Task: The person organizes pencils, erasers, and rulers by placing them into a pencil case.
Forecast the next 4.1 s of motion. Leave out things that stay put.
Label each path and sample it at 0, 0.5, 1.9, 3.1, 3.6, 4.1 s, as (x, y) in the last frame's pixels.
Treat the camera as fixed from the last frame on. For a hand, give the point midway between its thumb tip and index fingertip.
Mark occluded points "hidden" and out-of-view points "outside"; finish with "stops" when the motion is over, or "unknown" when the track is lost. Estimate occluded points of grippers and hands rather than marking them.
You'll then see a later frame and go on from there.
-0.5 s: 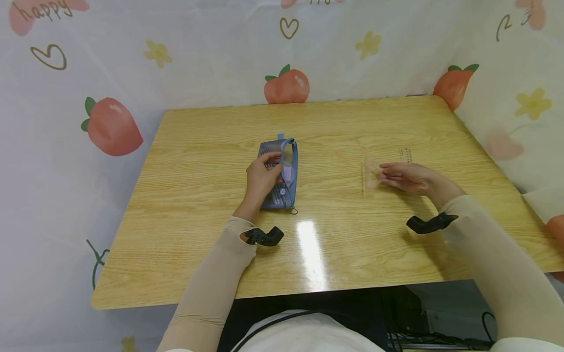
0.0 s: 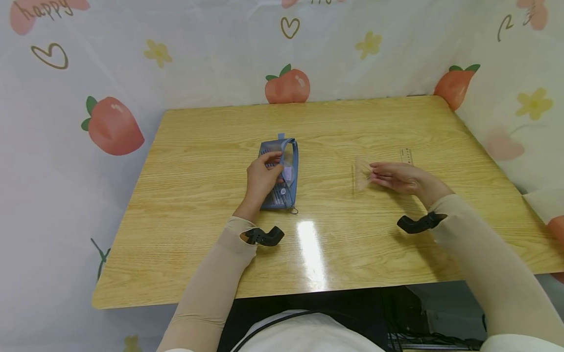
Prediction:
clear triangular set square: (361, 174) (351, 173) (318, 174) (306, 173) (301, 174) (294, 175)
right hand: (372, 167) (361, 164) (327, 163) (311, 163) (307, 163) (299, 168)

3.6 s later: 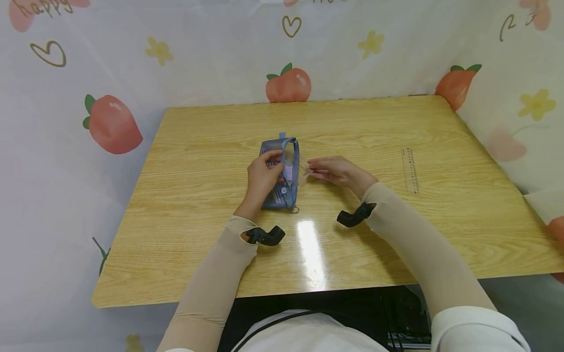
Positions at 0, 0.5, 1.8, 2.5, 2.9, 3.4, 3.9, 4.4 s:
right hand: (308, 163) (300, 167) (294, 170) (307, 164) (374, 155) (408, 171) (409, 171) (406, 167)

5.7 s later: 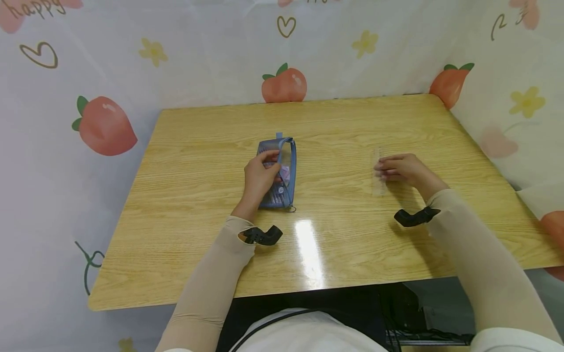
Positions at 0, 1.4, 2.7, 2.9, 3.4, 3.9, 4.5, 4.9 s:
clear straight ruler: (378, 171) (353, 173) (328, 171) (322, 171) (315, 173) (306, 176) (296, 174) (290, 171)
right hand: (379, 161) (354, 162) (329, 159) (324, 159) (315, 161) (304, 164) (296, 165) (292, 165)

